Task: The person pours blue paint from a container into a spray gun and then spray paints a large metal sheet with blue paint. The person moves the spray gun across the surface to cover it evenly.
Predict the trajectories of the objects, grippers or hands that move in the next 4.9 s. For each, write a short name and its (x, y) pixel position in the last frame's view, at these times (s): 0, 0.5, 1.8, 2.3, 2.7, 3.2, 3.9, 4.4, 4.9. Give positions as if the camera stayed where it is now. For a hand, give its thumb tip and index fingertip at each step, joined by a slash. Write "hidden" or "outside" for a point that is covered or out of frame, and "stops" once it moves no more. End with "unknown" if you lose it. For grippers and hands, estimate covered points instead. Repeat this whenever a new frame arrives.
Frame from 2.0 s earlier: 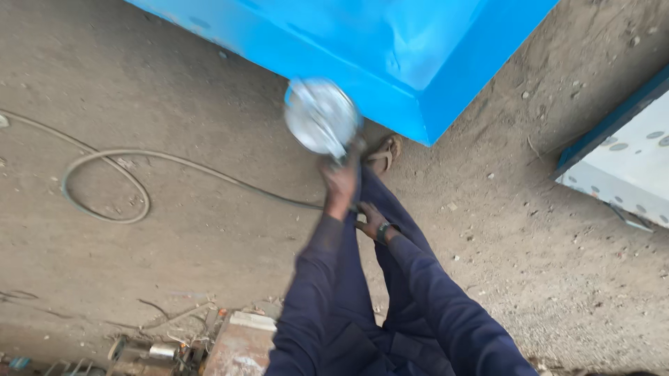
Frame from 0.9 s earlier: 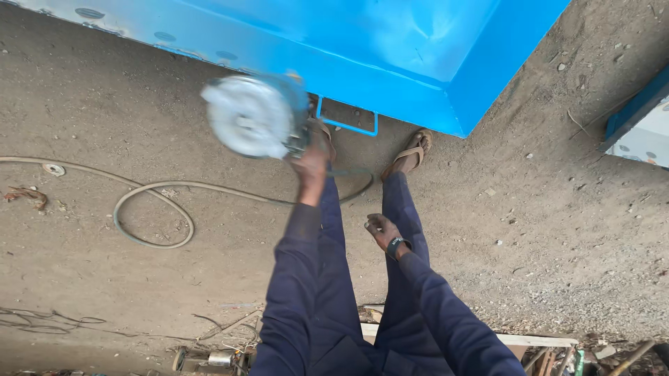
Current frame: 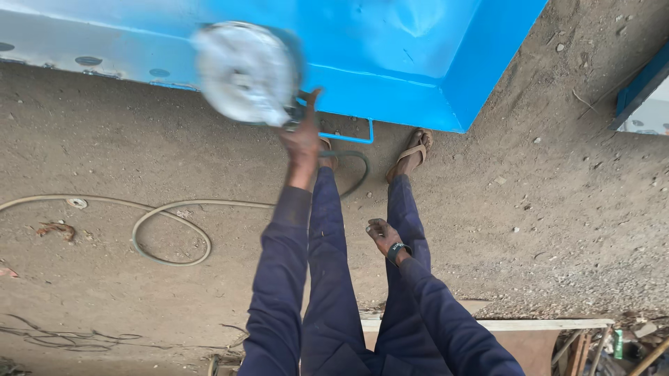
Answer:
metal spray gun with paint cup: (254, 78) (330, 83) (231, 112) (210, 125) (275, 125) (262, 137) (357, 191) (318, 188) (364, 142)
long grey-green air hose: (235, 203) (225, 199) (222, 196) (234, 197) (234, 198) (230, 201) (236, 207) (238, 209) (257, 202)
left hand: (313, 102)/(301, 96) (335, 110)/(326, 97) (287, 145)/(297, 128) (291, 135)/(273, 127) (329, 147)/(315, 138) (319, 156)/(303, 143) (358, 203)/(347, 189) (347, 201)/(341, 188) (377, 162)/(364, 145)
right hand: (367, 228)/(370, 222) (356, 222)/(359, 217) (347, 213)/(360, 197) (348, 224)/(354, 203) (364, 219)/(370, 203) (367, 216)/(374, 201) (375, 218)/(382, 206) stops

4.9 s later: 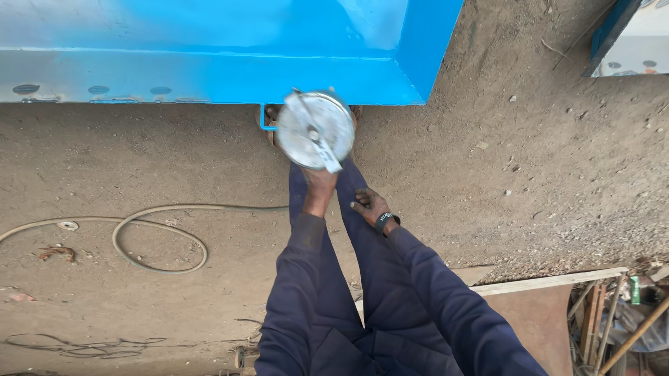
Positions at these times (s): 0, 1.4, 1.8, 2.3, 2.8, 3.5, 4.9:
metal spray gun with paint cup: (316, 131) (242, 175) (357, 179) (362, 172) (303, 190) (151, 148) (221, 181)
long grey-green air hose: (214, 207) (200, 210) (216, 206) (228, 203) (212, 214) (152, 229) (136, 233)
left hand: (332, 148)/(316, 134) (290, 170)/(279, 171) (363, 195)/(351, 180) (366, 199)/(354, 190) (328, 198)/(316, 186) (204, 161)/(195, 162) (237, 198)/(224, 191)
right hand: (352, 205)/(358, 192) (332, 222)/(334, 198) (347, 214)/(346, 200) (358, 210)/(363, 206) (356, 205)/(361, 193) (350, 197)/(356, 182) (298, 211)/(306, 195)

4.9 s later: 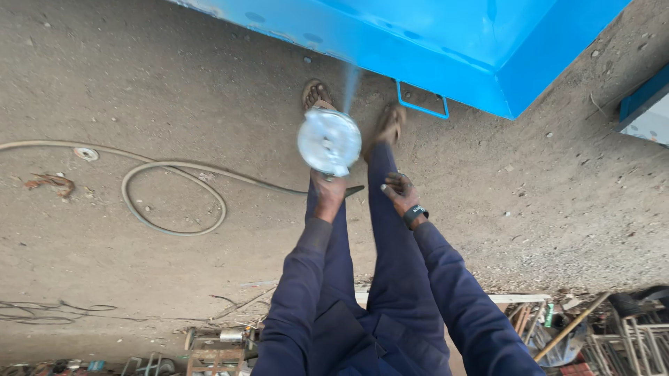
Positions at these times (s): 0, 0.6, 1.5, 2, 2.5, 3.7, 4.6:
metal spray gun with paint cup: (329, 143) (298, 126) (289, 136) (343, 135) (181, 122) (145, 73) outside
long grey-green air hose: (230, 175) (238, 182) (244, 188) (243, 188) (237, 182) (250, 180) (170, 131)
left hand: (340, 163)/(330, 153) (335, 146)/(323, 144) (330, 155)/(323, 152) (362, 158)/(350, 151) (272, 132)/(257, 129) (173, 106)/(180, 91) (241, 56)/(217, 40)
right hand: (384, 188)/(390, 176) (397, 186)/(401, 172) (409, 187)/(413, 174) (407, 187)/(411, 174) (402, 187)/(406, 171) (298, 203)/(312, 189) (312, 167)/(327, 153)

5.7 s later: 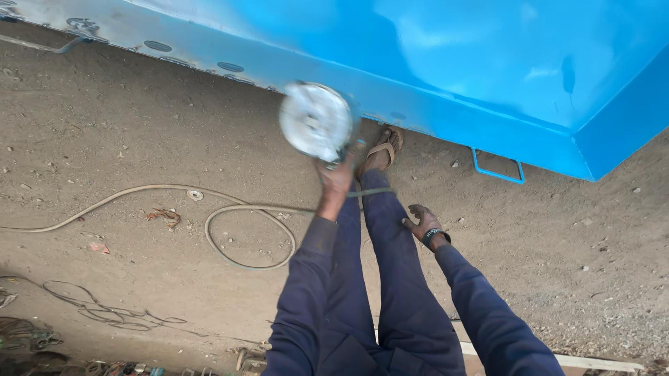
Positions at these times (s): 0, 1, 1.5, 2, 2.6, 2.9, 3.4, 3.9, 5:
metal spray gun with paint cup: (319, 124) (335, 48) (243, 25) outside outside outside outside outside outside
long grey-green air hose: (293, 209) (238, 190) (206, 172) (193, 171) (199, 160) (349, 90) (207, 152) (358, 74) (342, 139)
left hand: (339, 146)/(324, 139) (332, 92)/(328, 79) (294, 49)/(277, 39) (293, 39)/(281, 30) (378, 32)/(370, 29) outside (411, 9)/outside outside outside
right hand: (403, 220)/(410, 205) (375, 207)/(384, 196) (362, 208)/(373, 198) (356, 203)/(370, 190) (335, 192)/(349, 180) (350, 197)/(363, 186) (345, 193)/(360, 184) (357, 192)/(369, 182) (339, 180)/(353, 170)

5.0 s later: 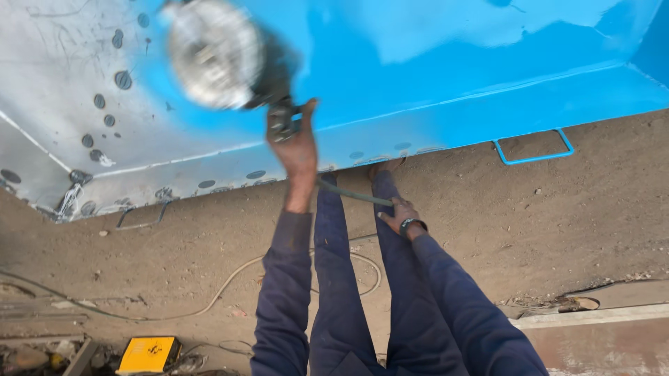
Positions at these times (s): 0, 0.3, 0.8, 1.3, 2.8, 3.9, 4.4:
metal spray gun with paint cup: (232, 60) (194, 89) (167, 77) (265, 85) outside (302, 54) (323, 62)
long grey-green air hose: (358, 195) (348, 195) (336, 187) (346, 206) (338, 155) (377, 195) (389, 200)
left hand: (312, 101)/(298, 96) (291, 111)/(279, 113) (267, 100)/(254, 99) (305, 124)/(296, 120) outside (360, 96)/(349, 92) (380, 107)/(370, 105)
right hand: (381, 214)/(391, 198) (376, 213)/(388, 197) (369, 211)/(381, 192) (372, 222)/(384, 207) (375, 205)/(393, 189) (399, 220)/(409, 217) (404, 228)/(413, 220)

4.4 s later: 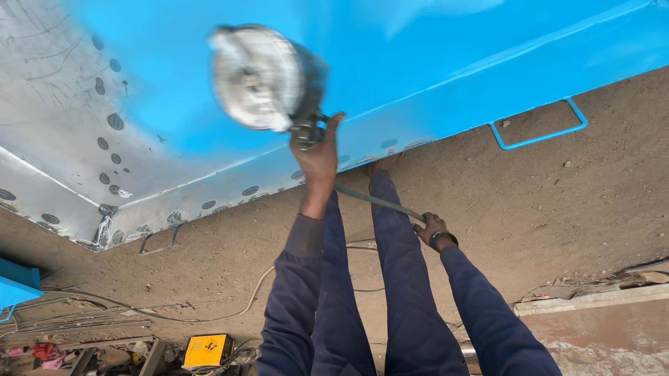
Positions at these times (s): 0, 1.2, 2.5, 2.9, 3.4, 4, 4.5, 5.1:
metal spray gun with paint cup: (270, 82) (284, 113) outside outside outside outside (53, 181) (75, 193)
long grey-green air hose: (382, 203) (382, 213) (205, 191) (196, 201) (178, 188) (209, 222) (234, 255) (229, 266)
left hand: (340, 117)/(330, 116) (347, 145)/(330, 132) (48, 89)/(25, 91) (48, 96)/(27, 95) outside (84, 141)/(69, 141) (123, 200)/(112, 195) (135, 217)/(124, 215)
right hand: (412, 225)/(422, 214) (417, 230)/(421, 221) (289, 225)/(303, 213) (282, 231)/(297, 222) (268, 234)/(281, 218) (287, 248)/(303, 235) (299, 257)/(311, 243) (292, 263)/(302, 253)

